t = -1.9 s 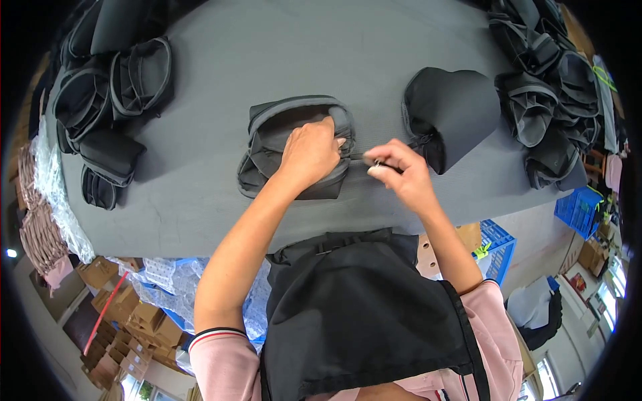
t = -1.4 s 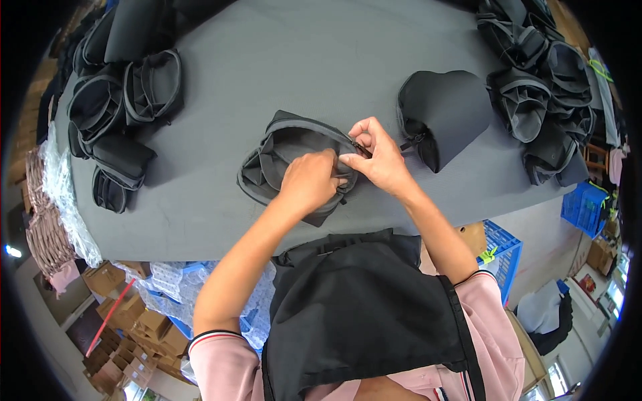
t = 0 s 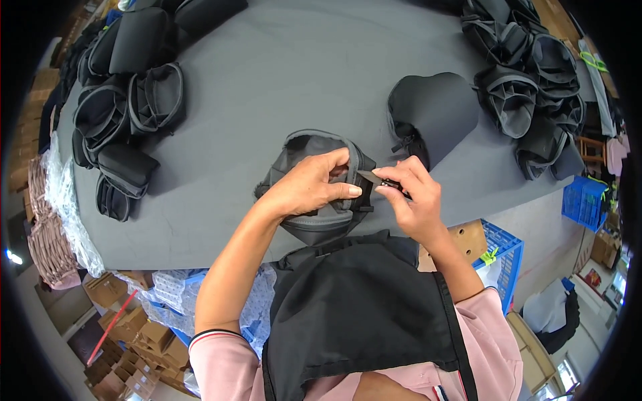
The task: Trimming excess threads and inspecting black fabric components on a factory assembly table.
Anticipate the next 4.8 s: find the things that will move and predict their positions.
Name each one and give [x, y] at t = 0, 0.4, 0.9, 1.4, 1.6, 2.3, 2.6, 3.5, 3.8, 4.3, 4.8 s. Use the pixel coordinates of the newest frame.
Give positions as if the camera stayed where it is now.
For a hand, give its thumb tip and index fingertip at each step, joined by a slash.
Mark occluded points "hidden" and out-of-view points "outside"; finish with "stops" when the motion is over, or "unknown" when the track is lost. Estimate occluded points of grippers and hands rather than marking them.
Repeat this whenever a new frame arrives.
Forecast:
black thread snips with orange cord: [385, 182] [389, 185] [382, 208] [382, 207] [383, 209] [409, 236] [401, 198] [475, 159] [459, 122] [399, 193] [365, 199]
black zippered fabric pouch: [316, 186] [329, 197] [329, 195] [329, 195] [329, 197] [355, 188] [298, 157] [74, 99] stops
black zippered fabric pouch: [431, 116] [431, 116] [431, 116] [431, 116] [431, 116] [431, 116] [431, 116] [431, 116] [448, 93] [336, 192] [292, 193]
left hand: [360, 193]/[335, 178] [364, 192]/[359, 180] [348, 167]/[349, 170] [346, 163]/[320, 182] [350, 166]/[320, 185] [344, 177]/[352, 189] [224, 146]/[246, 140] [383, 169]/[376, 148] [396, 172]/[392, 159] [298, 162]/[332, 164] [289, 245]/[314, 234]
right hand: [380, 189]/[381, 174] [380, 183]/[382, 168] [379, 213]/[381, 197] [377, 213]/[380, 196] [377, 214]/[379, 198] [399, 233]/[406, 220] [386, 202]/[389, 188] [449, 149]/[475, 129] [454, 120]/[459, 96] [378, 198]/[377, 184] [341, 203]/[348, 195]

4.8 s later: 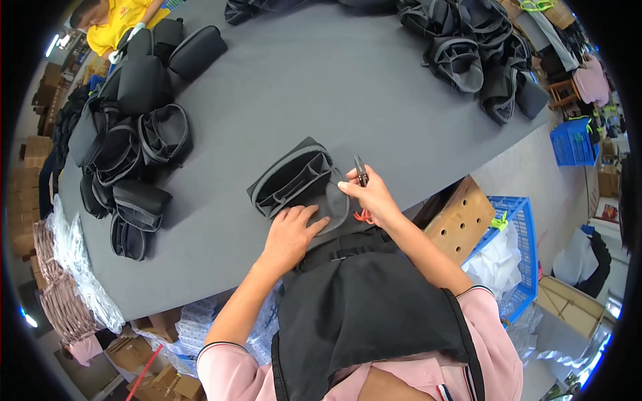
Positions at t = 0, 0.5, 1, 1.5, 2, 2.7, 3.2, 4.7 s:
black thread snips with orange cord: [362, 175] [332, 194] [355, 202] [344, 202] [345, 202] [345, 214] [354, 198] [364, 220]
black zippered fabric pouch: [299, 188] [274, 201] [278, 196] [285, 201] [286, 201] [294, 192] [293, 189] [299, 208]
left hand: [305, 235]/[326, 217] [304, 202]/[299, 209] [309, 195]/[305, 195] [321, 205]/[315, 201] [323, 204]/[317, 202] [332, 191]/[319, 201] [317, 191]/[319, 196] [337, 227]/[336, 218]
right hand: [343, 183]/[347, 178] [316, 203]/[319, 205] [345, 211]/[346, 196] [350, 208]/[343, 193] [351, 207]/[346, 196] [346, 220]/[341, 208] [343, 212]/[341, 192] [361, 224]/[358, 211]

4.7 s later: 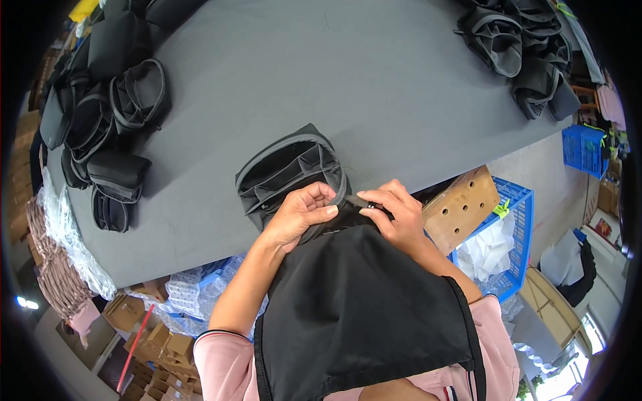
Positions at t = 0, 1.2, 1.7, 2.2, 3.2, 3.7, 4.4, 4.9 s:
black thread snips with orange cord: [369, 206] [368, 203] [366, 202] [352, 149] [354, 175] [354, 172] [346, 169] [346, 157]
black zippered fabric pouch: [292, 182] [301, 191] [299, 190] [294, 159] [285, 171] [284, 172] [285, 172] [279, 162]
left hand: [336, 210]/[335, 198] [335, 210]/[316, 227] [335, 211]/[303, 224] [287, 114]/[302, 113] [324, 146]/[309, 148] [322, 148]/[307, 148] [323, 148]/[308, 148] [331, 186]/[300, 158]
right hand: [365, 210]/[363, 194] [362, 211]/[363, 197] [365, 208]/[365, 193] [335, 151]/[348, 135] [344, 180]/[345, 168] [346, 177]/[346, 165] [346, 174]/[344, 163] [328, 166]/[336, 162]

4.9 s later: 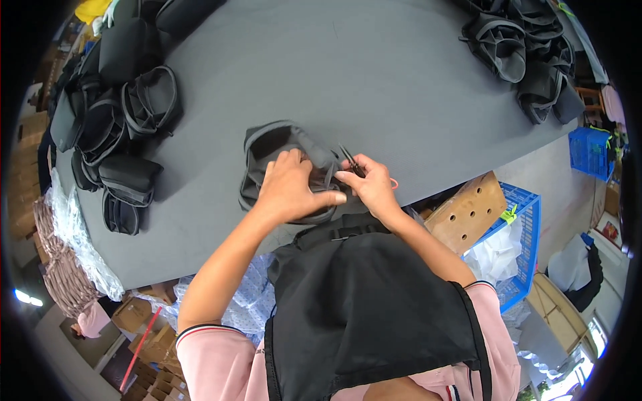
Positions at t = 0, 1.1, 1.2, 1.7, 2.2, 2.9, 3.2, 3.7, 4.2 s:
black thread snips with orange cord: [354, 165] [373, 164] [370, 167] [359, 160] [361, 157] [338, 146] [337, 148] [360, 117] [399, 162]
black zippered fabric pouch: [289, 170] [301, 167] [298, 168] [302, 169] [303, 168] [296, 171] [298, 171] [311, 158] [335, 187]
left hand: [340, 194]/[309, 167] [337, 154]/[320, 157] [336, 155]/[319, 158] [338, 154]/[322, 157] [342, 152]/[324, 157] [337, 167]/[318, 162] [334, 167]/[322, 162] [357, 163]/[346, 157] [372, 186]/[358, 171]
right hand: [337, 174]/[345, 171] [364, 168]/[369, 152] [365, 172]/[368, 156] [365, 167]/[363, 156] [369, 163]/[364, 153] [326, 153]/[341, 148] [330, 150]/[342, 144] [352, 130]/[360, 122] [384, 163]/[393, 146]

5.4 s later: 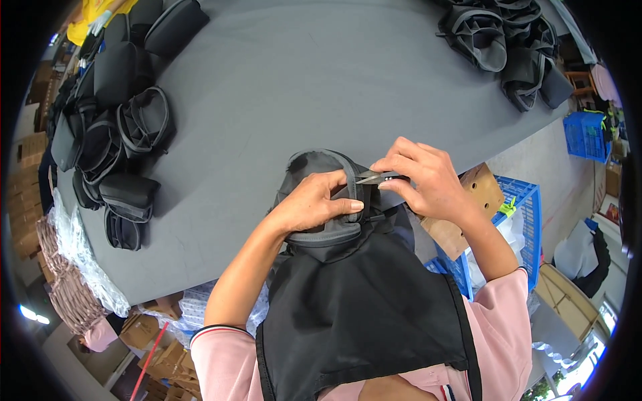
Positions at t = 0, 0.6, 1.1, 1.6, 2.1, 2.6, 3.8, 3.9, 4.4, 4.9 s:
black thread snips with orange cord: [382, 177] [385, 183] [374, 183] [376, 186] [375, 211] [371, 210] [409, 177] [409, 176] [399, 160] [423, 81]
black zippered fabric pouch: [327, 204] [328, 205] [329, 206] [322, 206] [324, 207] [323, 210] [280, 158] [213, 170] [179, 155] [168, 160]
left hand: [361, 206]/[351, 198] [364, 208]/[356, 199] [365, 216]/[361, 203] [352, 191]/[343, 195] [338, 179]/[335, 180] [341, 182]/[340, 183] [220, 163]/[237, 158] [167, 185]/[183, 185] [208, 188]/[189, 175] [261, 50]/[262, 32]
right hand: [387, 182]/[382, 169] [390, 188]/[385, 176] [388, 183]/[378, 171] [379, 193]/[377, 180] [374, 218]/[374, 202] [370, 217]/[369, 202] [387, 176]/[388, 176] [388, 174]/[387, 175] [379, 154]/[380, 159] [405, 76]/[399, 86]

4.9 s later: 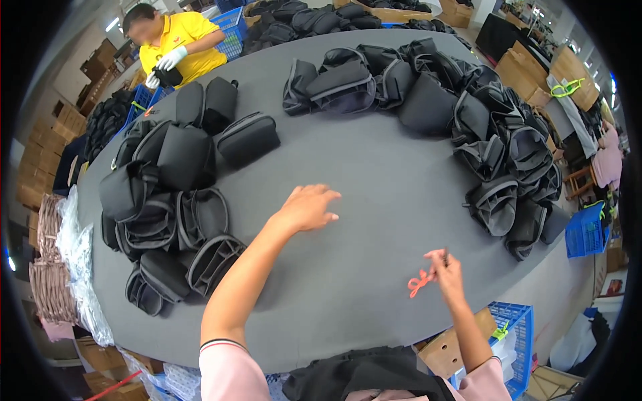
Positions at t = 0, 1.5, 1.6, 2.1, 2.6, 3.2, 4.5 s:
black thread snips with orange cord: [445, 260] [353, 151] [369, 210] [406, 302] [393, 312] [388, 280] [389, 317]
black zippered fabric pouch: [299, 87] [300, 156] [321, 236] [344, 300] [339, 322] [367, 315] [330, 311]
left hand: [332, 214]/[334, 194] [317, 206]/[308, 172] [340, 250]/[338, 228] [359, 309]/[360, 296] [371, 312]/[358, 312] [396, 315]/[387, 306] [360, 312]/[352, 313]
right hand: [434, 255]/[427, 261] [345, 155]/[347, 150] [363, 216]/[362, 212] [388, 302]/[388, 293] [373, 319]/[370, 315] [381, 296]/[386, 282] [375, 320]/[373, 323]

